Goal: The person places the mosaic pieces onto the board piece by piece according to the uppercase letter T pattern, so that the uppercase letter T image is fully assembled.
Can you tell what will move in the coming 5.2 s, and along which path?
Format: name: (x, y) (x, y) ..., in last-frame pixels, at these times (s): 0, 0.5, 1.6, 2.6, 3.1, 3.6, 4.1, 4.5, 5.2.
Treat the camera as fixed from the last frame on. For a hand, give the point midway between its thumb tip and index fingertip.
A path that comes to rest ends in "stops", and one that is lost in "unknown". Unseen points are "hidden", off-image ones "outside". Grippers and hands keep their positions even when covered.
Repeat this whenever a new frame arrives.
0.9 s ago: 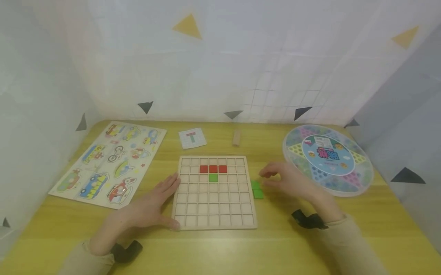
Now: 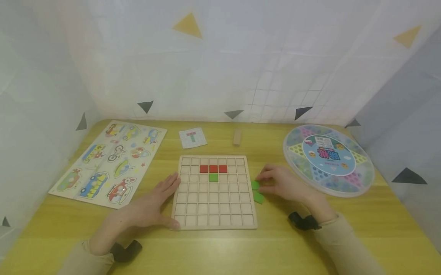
green square mosaic tile: (255, 185) (255, 185) (256, 180) (223, 172) (218, 177) (213, 181) (214, 184) stops
right hand: (261, 187) (261, 187) (264, 182) (231, 175) (225, 180) (219, 183) (220, 186) stops

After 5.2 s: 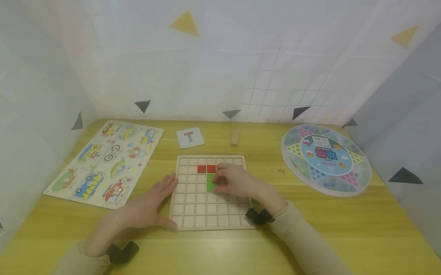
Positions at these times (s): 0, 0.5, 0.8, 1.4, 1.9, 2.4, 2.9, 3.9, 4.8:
green square mosaic tile: (254, 201) (254, 201) (254, 201) (254, 201) (254, 201) (254, 201) (257, 197) (256, 195) (258, 189)
right hand: (217, 189) (217, 189) (227, 179) (264, 181) (267, 188) (263, 195) (261, 199) (261, 197) (265, 192)

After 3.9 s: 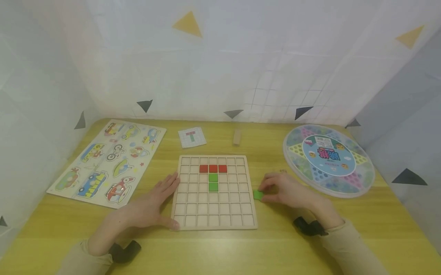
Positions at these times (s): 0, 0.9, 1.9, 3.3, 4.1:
green square mosaic tile: (258, 195) (260, 189) (241, 188) (213, 197) (213, 197)
right hand: (263, 197) (267, 192) (247, 190) (219, 199) (219, 199)

